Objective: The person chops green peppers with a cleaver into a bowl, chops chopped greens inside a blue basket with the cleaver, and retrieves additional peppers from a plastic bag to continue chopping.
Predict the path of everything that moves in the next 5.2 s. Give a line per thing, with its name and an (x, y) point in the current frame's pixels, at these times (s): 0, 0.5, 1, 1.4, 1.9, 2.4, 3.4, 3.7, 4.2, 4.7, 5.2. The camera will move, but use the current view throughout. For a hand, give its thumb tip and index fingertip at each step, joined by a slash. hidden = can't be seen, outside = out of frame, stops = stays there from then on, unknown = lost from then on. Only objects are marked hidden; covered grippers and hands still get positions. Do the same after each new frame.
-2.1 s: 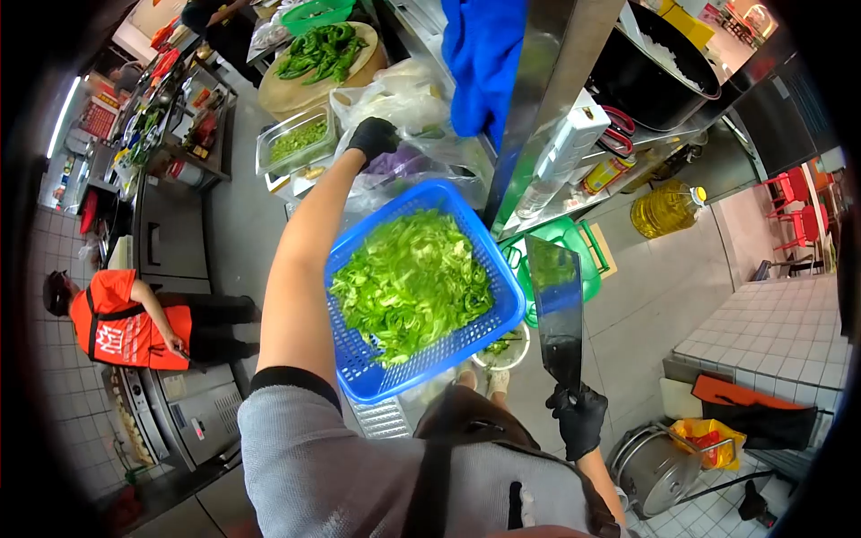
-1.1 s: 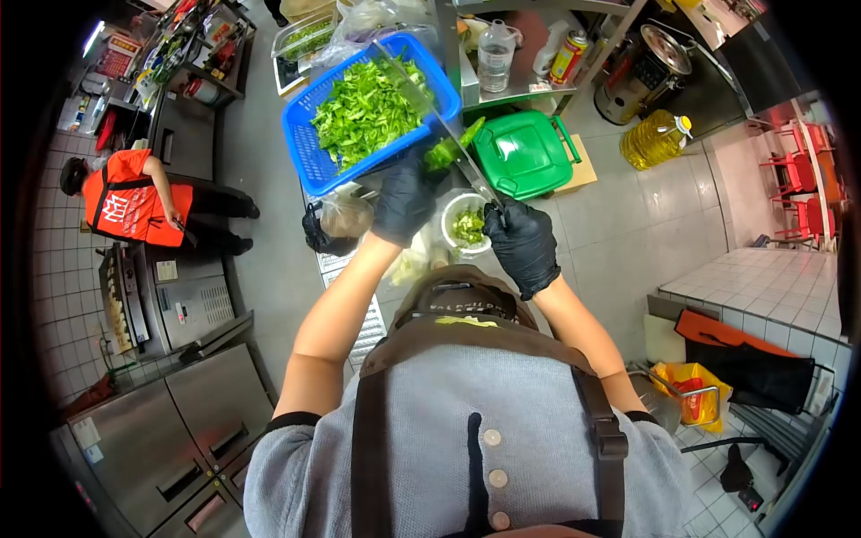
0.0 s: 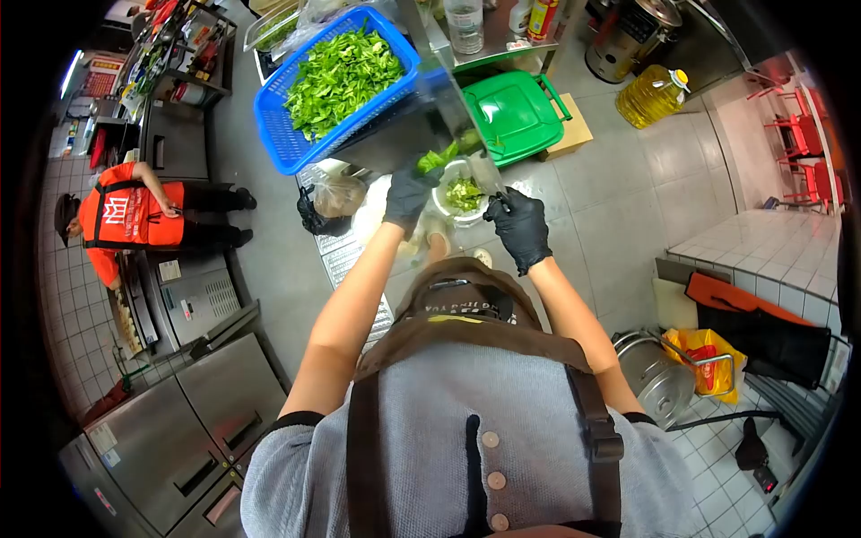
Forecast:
steel cleaver: (463, 137) (401, 47) (266, 49) (231, 107) (243, 105) (270, 86) (322, 57) (299, 60) (292, 43) (293, 36) (378, 21)
long green pepper: (439, 159) (312, 103) (284, 123) (292, 124) (305, 126) (288, 114) (292, 97) (308, 96) (300, 100) (314, 115) (309, 115)
left hand: (437, 171)/(431, 156) (294, 124)/(308, 106) (268, 96)/(280, 85) (259, 101)/(269, 94) (274, 102)/(275, 95) (264, 91)/(270, 84) (281, 79)/(289, 73) (288, 78)/(291, 71) (289, 77)/(290, 71) (309, 88)/(308, 82) (290, 96)/(294, 87)
right hand: (492, 201)/(492, 207) (433, 120)/(434, 119) (308, 91)/(309, 82) (290, 96)/(271, 83) (312, 89)/(287, 75) (334, 88)/(316, 70) (372, 75)/(371, 72) (335, 79)/(327, 64) (303, 75)/(301, 46) (321, 80)/(322, 69) (401, 86)/(401, 68)

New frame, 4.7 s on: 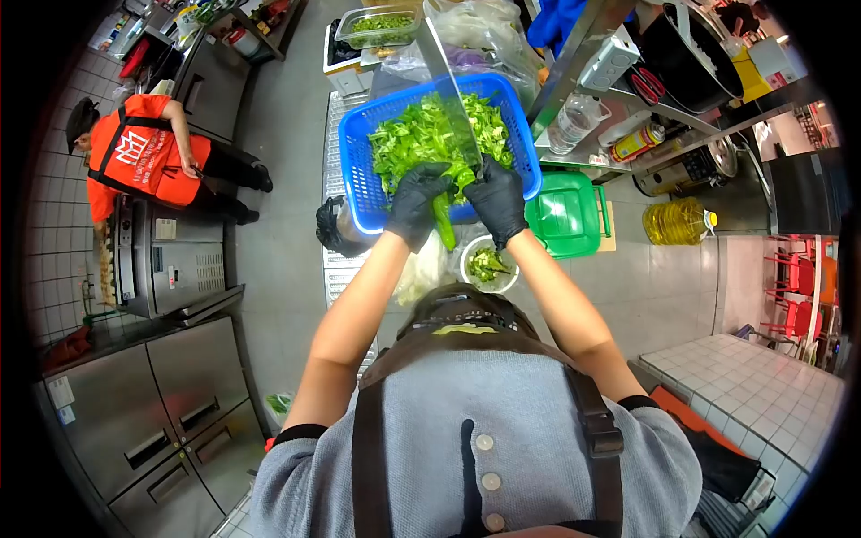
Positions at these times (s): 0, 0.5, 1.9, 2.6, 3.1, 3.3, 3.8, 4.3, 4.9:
steel cleaver: (453, 102) (542, 139) (452, 148) (426, 148) (445, 145) (408, 161) (426, 147) (544, 162) (564, 160)
long green pepper: (443, 214) (425, 196) (414, 173) (416, 187) (414, 180) hidden hidden hidden hidden
clear plastic bag: (460, 54) (460, 54) (460, 54) (460, 54) (460, 54) (460, 54) (460, 54) (465, 41) (472, 13)
left hand: (448, 180)/(447, 168) (413, 166)/(416, 151) (405, 165)/(418, 156) (403, 170)/(410, 160) (403, 172)/(409, 164) (411, 161)/(418, 155) (399, 162)/(409, 164) (488, 52)/(484, 55) outside
right hand: (466, 180)/(470, 164) (533, 222)/(541, 203) (510, 208)/(506, 184) (498, 205)/(488, 179) (498, 211)/(497, 182) (486, 207)/(476, 181) (491, 201)/(484, 171) (550, 229)/(556, 200) (576, 230)/(584, 201)

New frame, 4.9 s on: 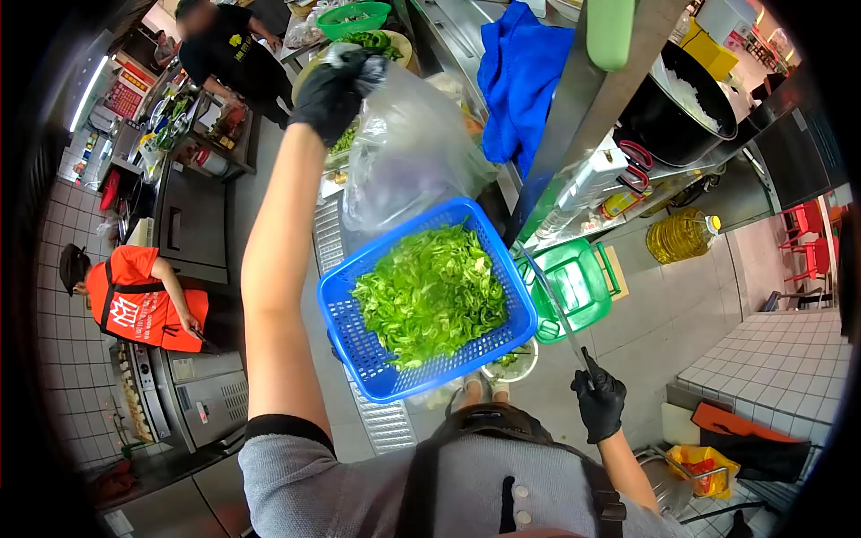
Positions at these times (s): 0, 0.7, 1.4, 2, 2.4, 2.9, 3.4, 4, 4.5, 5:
steel cleaver: (554, 303) (553, 308) (562, 321) (523, 328) (493, 394) (519, 416) (528, 432) (537, 426) (541, 410) (536, 418)
long green pepper: hidden hidden hidden (357, 303) (497, 434) (527, 422) (509, 460) (522, 451) (518, 431) (516, 437)
clear plastic bag: (408, 151) (378, 166) (374, 223) stops
left hand: (353, 59)/(363, 52) (324, 179)/(325, 174) (396, 205)/(390, 199) (368, 300)/(357, 276) (516, 401)/(514, 385) (532, 421)/(532, 406) (531, 432)/(530, 429) (537, 427)/(536, 426) (534, 420)/(531, 414) (537, 421)/(530, 413)
right hand: (577, 377)/(582, 351) (576, 380)/(580, 357) (577, 388)/(576, 378) (556, 404)/(558, 386) (565, 432)/(567, 419) (567, 458)/(566, 441) (561, 470)/(564, 456) (572, 456)/(572, 444) (564, 445)/(563, 439) (565, 450)/(563, 446)

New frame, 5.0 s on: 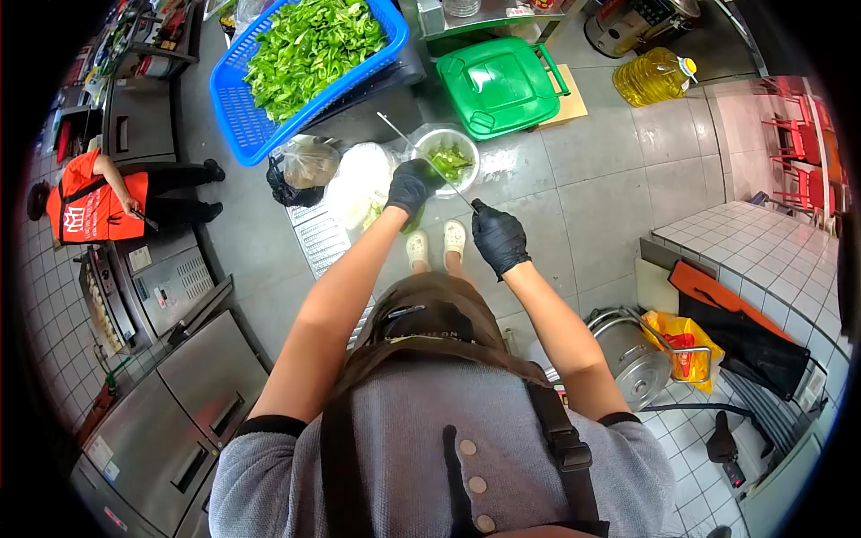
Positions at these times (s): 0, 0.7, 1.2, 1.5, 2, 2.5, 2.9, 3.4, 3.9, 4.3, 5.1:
steel cleaver: (430, 163) (439, 183) (487, 132) (473, 79) (478, 106) (485, 119) (465, 70) (242, 127) (214, 100) (242, 59) (245, 76)
long green pepper: (418, 206) (419, 210) (423, 182) (446, 172) (432, 185) (389, 169) (360, 152) (278, 153) (238, 127) (241, 102) (256, 96)
left hand: (443, 183)/(435, 175) (437, 185)/(431, 180) (439, 177)/(429, 161) (451, 182)/(448, 155) (449, 197)/(453, 170) (413, 167)/(434, 152) (326, 130)/(337, 118) (236, 114)/(256, 101) (221, 97)/(232, 86) (231, 93)/(239, 81) (240, 76)/(247, 69)
right hand: (480, 216)/(478, 211) (491, 239)/(492, 221) (488, 209)/(490, 207) (465, 172)/(473, 165) (470, 175)/(473, 170) (468, 181)/(472, 174) (456, 148)/(462, 148) (330, 114)/(308, 93) (290, 91)/(264, 68) (318, 55)/(297, 41) (330, 59)/(309, 41)

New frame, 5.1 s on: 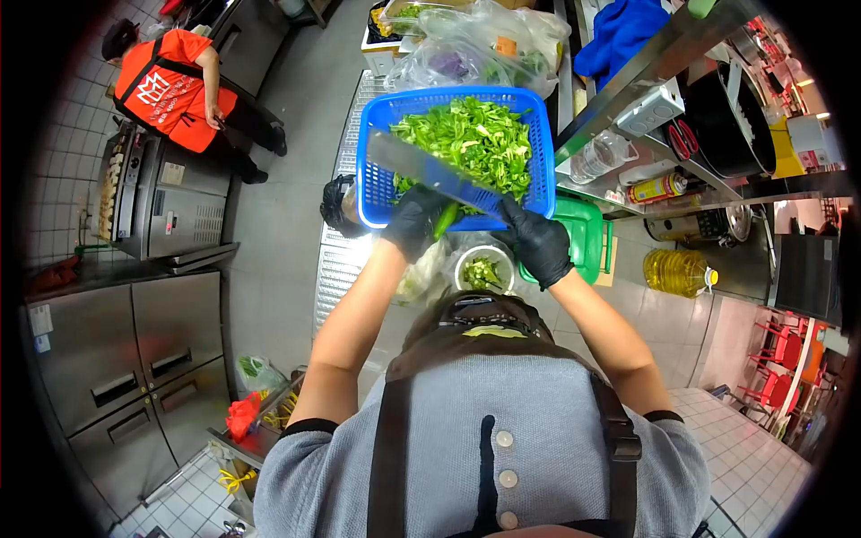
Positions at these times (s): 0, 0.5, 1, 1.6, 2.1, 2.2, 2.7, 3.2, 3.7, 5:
steel cleaver: (437, 175) (425, 205) (430, 203) (474, 206) (458, 198) (469, 191) (508, 94) (515, 127) (577, 188) (415, 208)
long green pepper: (447, 217) hidden hidden (443, 230) (435, 215) (424, 202) (450, 193) (458, 196) (488, 215) (418, 194)
left hand: (444, 186)/(451, 182) (440, 200)/(452, 190) (442, 220)/(450, 200) (425, 198)/(444, 177) (409, 182)/(441, 181) (404, 192)/(437, 192) (460, 211)/(447, 180) (442, 204)/(457, 172) (481, 225)/(486, 193) (432, 216)/(429, 209)
right hand: (509, 225)/(506, 200) (513, 234)/(503, 204) (518, 241)/(507, 210) (538, 240)/(541, 213) (523, 244)/(519, 230) (525, 247)/(522, 234) (491, 189)/(500, 179) (475, 195)/(491, 171) (506, 236)/(528, 224) (493, 275)/(488, 248)

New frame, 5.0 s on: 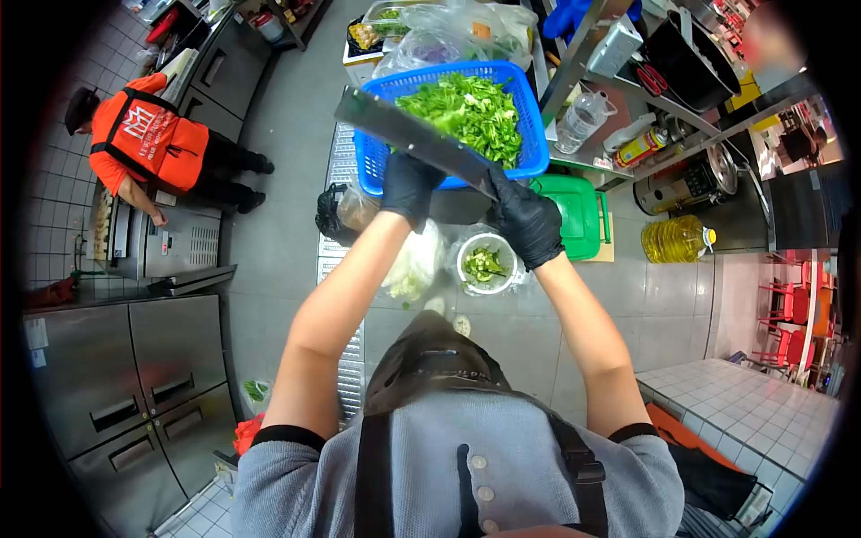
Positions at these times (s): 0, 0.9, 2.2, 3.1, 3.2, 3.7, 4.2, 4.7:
steel cleaver: (420, 140) (380, 114) (414, 94) (413, 105) (408, 106) (420, 101) (463, 111) (519, 113)
left hand: (437, 140)/(434, 135) (380, 108)/(384, 108) (413, 116)/(414, 111) (426, 115)/(427, 109) (425, 112)/(427, 108) (423, 117)/(421, 112) (421, 115)/(422, 113) (456, 53)/(460, 52)
right hand: (503, 202)/(495, 166) (462, 156)/(452, 125) (484, 142)/(478, 122) (486, 146)/(481, 123) (484, 146)/(478, 124) (494, 147)/(489, 127) (516, 154)/(511, 146) (532, 171)/(535, 157)

